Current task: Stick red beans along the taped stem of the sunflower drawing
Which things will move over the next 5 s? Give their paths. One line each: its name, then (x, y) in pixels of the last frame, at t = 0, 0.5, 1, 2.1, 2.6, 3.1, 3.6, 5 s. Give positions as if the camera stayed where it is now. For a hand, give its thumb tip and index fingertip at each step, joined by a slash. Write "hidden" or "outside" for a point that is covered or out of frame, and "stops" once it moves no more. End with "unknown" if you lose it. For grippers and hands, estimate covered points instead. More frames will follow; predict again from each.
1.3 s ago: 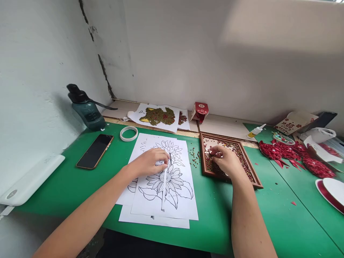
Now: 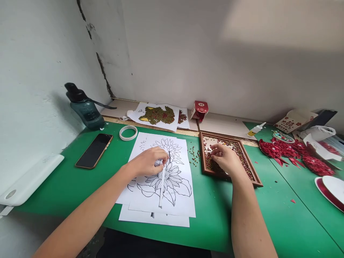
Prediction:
left hand: (161, 164)/(163, 166) (161, 165)/(163, 167) (162, 164)/(163, 168) (163, 169)/(166, 162) (165, 169)/(166, 166) (166, 169)/(164, 169) (163, 166)/(162, 169) (163, 167)/(162, 170)

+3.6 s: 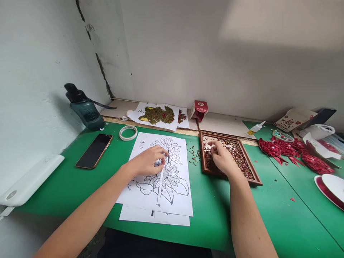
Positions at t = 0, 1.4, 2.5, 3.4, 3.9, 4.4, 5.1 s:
left hand: (163, 166)/(162, 168) (163, 167)/(162, 169) (166, 167)/(163, 168) (162, 165)/(163, 163) (159, 159)/(163, 159) (162, 161)/(162, 160) (164, 160)/(163, 161)
right hand: (213, 152)/(207, 145) (209, 153)/(206, 153) (208, 155)/(205, 155) (168, 162)/(165, 165) (165, 161)/(162, 163) (172, 157)/(167, 158) (210, 154)/(205, 150)

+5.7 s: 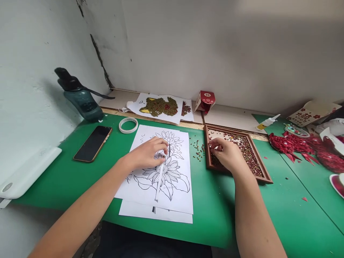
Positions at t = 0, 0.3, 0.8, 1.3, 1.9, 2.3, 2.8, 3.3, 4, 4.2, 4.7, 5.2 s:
left hand: (164, 159)/(166, 157) (161, 156)/(165, 157) (164, 157)/(162, 161) (161, 164)/(162, 163) (156, 155)/(160, 162) (161, 151)/(167, 153) (163, 155)/(170, 152) (167, 155)/(166, 154) (168, 156)/(165, 155) (169, 161)/(166, 155) (167, 161)/(166, 155) (167, 163)/(168, 154)
right hand: (215, 150)/(209, 145) (216, 150)/(209, 145) (219, 153)/(210, 147) (219, 153)/(209, 145) (197, 146)/(194, 138) (170, 157)/(164, 150) (168, 156)/(162, 152) (174, 155)/(165, 151) (176, 152)/(169, 153) (178, 152)/(171, 152) (208, 142)/(201, 137) (217, 147)/(214, 130)

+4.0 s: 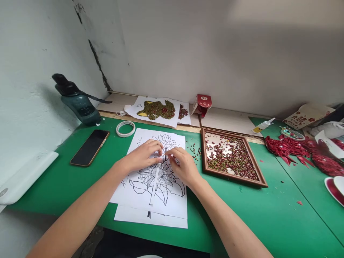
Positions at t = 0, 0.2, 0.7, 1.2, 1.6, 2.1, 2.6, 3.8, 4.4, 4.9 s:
left hand: (164, 160)/(161, 159) (164, 165)/(161, 159) (163, 165)/(162, 159) (163, 167)/(164, 157) (163, 163)/(165, 156) (163, 167)/(165, 156) (164, 170)/(166, 158) (161, 161)/(167, 155) stops
right hand: (172, 156)/(165, 157) (174, 155)/(167, 156) (203, 146)/(197, 141) (212, 150)/(210, 133) (213, 150)/(212, 132) (214, 148)/(213, 130) (168, 160)/(165, 145) (171, 155)/(166, 148) (177, 153)/(170, 148) (213, 145)/(219, 126)

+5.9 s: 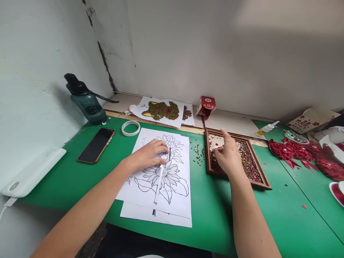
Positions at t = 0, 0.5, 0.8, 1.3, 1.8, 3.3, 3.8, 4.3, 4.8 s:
right hand: (216, 148)/(221, 129) (215, 151)/(223, 128) (215, 151)/(223, 128) (216, 149)/(225, 126) (208, 147)/(211, 126) (170, 158)/(167, 144) (173, 157)/(168, 144) (174, 158)/(166, 154) (171, 160)/(163, 158)

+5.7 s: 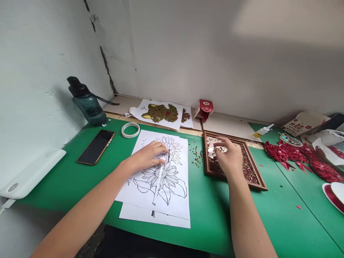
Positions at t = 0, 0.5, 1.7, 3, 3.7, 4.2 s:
left hand: (166, 161)/(169, 155) (166, 166)/(170, 155) (167, 170)/(172, 154) (163, 164)/(171, 155) (164, 165)/(171, 156) (166, 168)/(171, 156)
right hand: (217, 147)/(215, 138) (217, 150)/(215, 142) (176, 161)/(167, 151) (166, 166)/(159, 158) (169, 166)/(160, 157) (174, 166)/(161, 157)

